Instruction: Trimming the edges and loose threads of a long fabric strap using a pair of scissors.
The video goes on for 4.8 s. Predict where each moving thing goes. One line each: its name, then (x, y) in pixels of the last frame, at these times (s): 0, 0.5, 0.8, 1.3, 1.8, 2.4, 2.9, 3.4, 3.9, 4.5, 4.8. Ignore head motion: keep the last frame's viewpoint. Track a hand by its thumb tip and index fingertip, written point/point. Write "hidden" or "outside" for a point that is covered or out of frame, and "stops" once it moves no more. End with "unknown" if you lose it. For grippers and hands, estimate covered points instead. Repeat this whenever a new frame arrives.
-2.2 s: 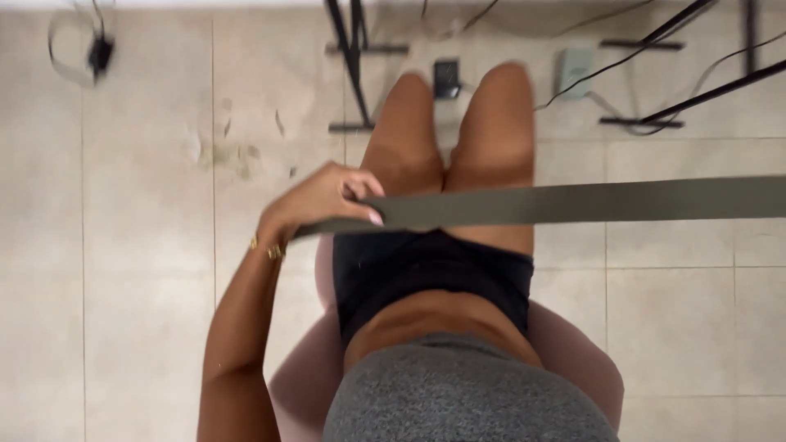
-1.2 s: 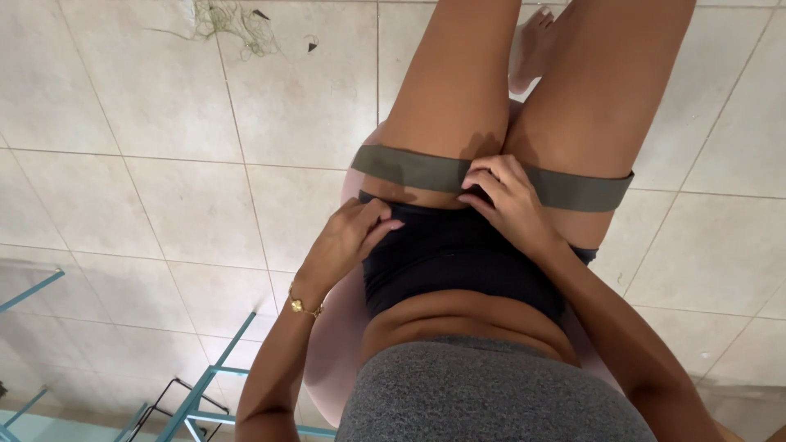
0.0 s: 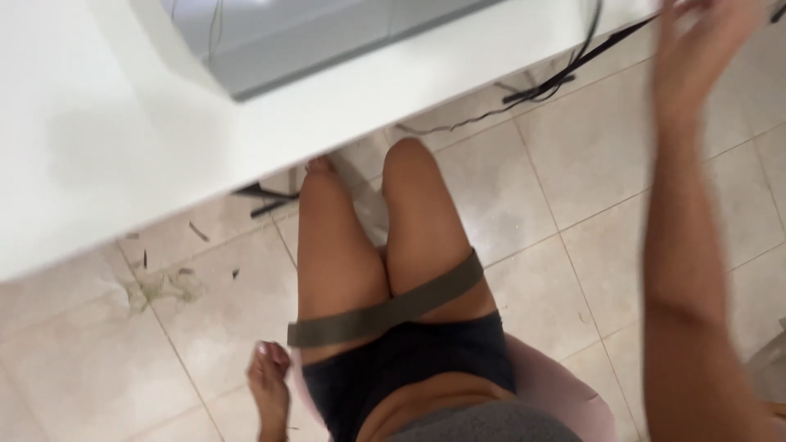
long olive green fabric strap: (395, 312) (395, 312) (395, 312) (353, 328) (303, 364) (303, 364) (303, 364) (303, 364) (303, 364) (303, 364) (368, 317)
small silver scissors with white ribbon: hidden hidden hidden (362, 327) (309, 391) (280, 372) (320, 370) (333, 432) outside (362, 310) (344, 347)
left hand: (259, 346)/(277, 364) (153, 404)/(183, 407) (199, 393)/(223, 393) (311, 348)/(319, 344) (263, 391)/(275, 393) (263, 386)/(248, 369) (268, 391)/(267, 372) (264, 232)/(275, 241) (273, 232)/(280, 216) (287, 344)/(279, 332) (314, 334)/(313, 330)

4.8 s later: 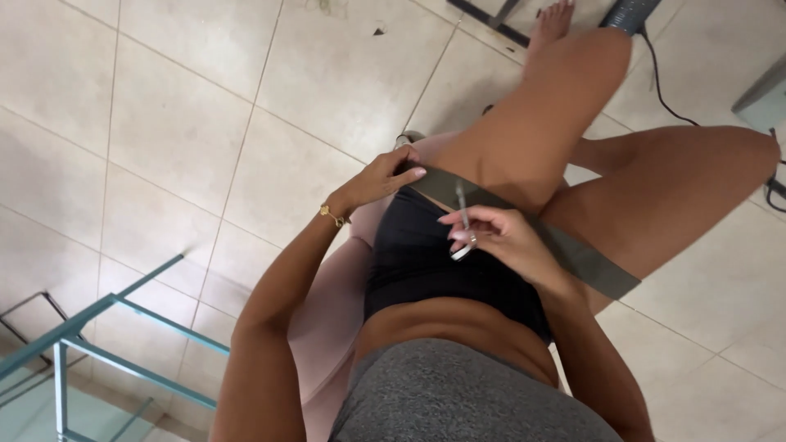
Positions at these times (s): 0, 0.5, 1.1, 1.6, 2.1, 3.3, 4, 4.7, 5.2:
long olive green fabric strap: (528, 230) (480, 197) (480, 197) (480, 197) (480, 197) (542, 227) (526, 227) stops
small silver scissors with white ribbon: (465, 221) (395, 206) (397, 195) (411, 185) (436, 136) (658, 251) (700, 310) (781, 339) outside
left hand: (426, 170)/(421, 164) (371, 168)/(374, 181) (375, 185)/(382, 186) (372, 185)/(386, 184) (293, 130)/(311, 119) (496, 158)/(484, 159) (367, 83)/(373, 59) outside outside
right hand: (454, 238)/(446, 221) (388, 213)/(381, 217) (390, 201)/(388, 211) (408, 196)/(419, 204) (429, 154)/(420, 146) (638, 248)/(641, 235) (684, 294)/(716, 296) (746, 319)/outside outside

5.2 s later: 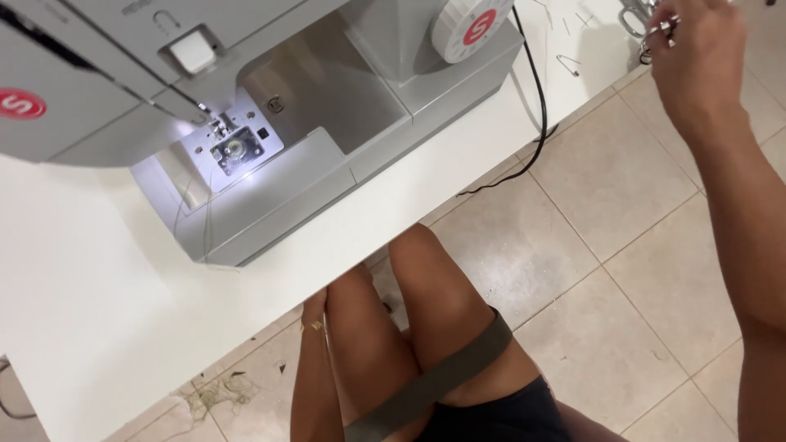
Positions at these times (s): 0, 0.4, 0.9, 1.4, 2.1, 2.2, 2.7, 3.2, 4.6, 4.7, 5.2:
long olive green fabric strap: (436, 382) (436, 382) (436, 382) (436, 382) (436, 382) (436, 382) (436, 382) (429, 383) (354, 410) (356, 411) (370, 405)
left hand: (385, 147)/(366, 139) (354, 238)/(339, 229) (396, 231)/(381, 231) (346, 241)/(340, 247) (357, 245)/(355, 252) (361, 246)/(357, 252) (374, 301)/(329, 289) (353, 396)/(340, 380) outside outside outside/(371, 439)

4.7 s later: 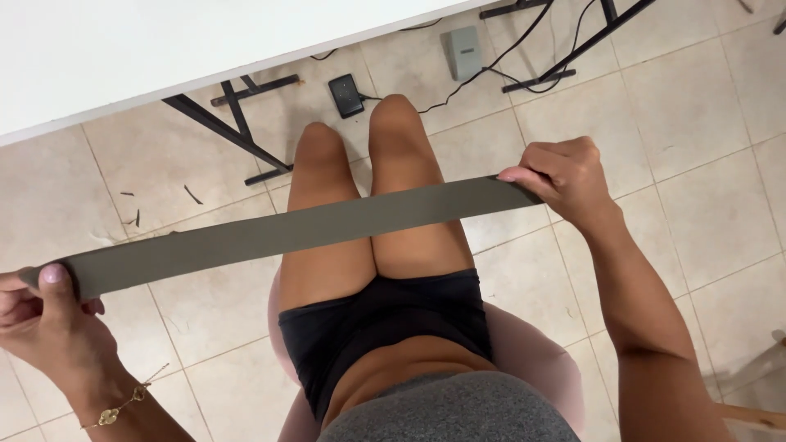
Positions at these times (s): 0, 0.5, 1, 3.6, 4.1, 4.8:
long olive green fabric strap: (307, 227) (331, 187) (230, 144) outside outside outside
left hand: (51, 267)/(53, 286) (313, 230)/(321, 226) (116, 114)/(157, 49) outside unknown
right hand: (501, 173)/(543, 182) (409, 209)/(402, 211) (394, 262)/(377, 258) (308, 260)/(307, 262) (328, 274)/(292, 255) (342, 274)/(341, 271)

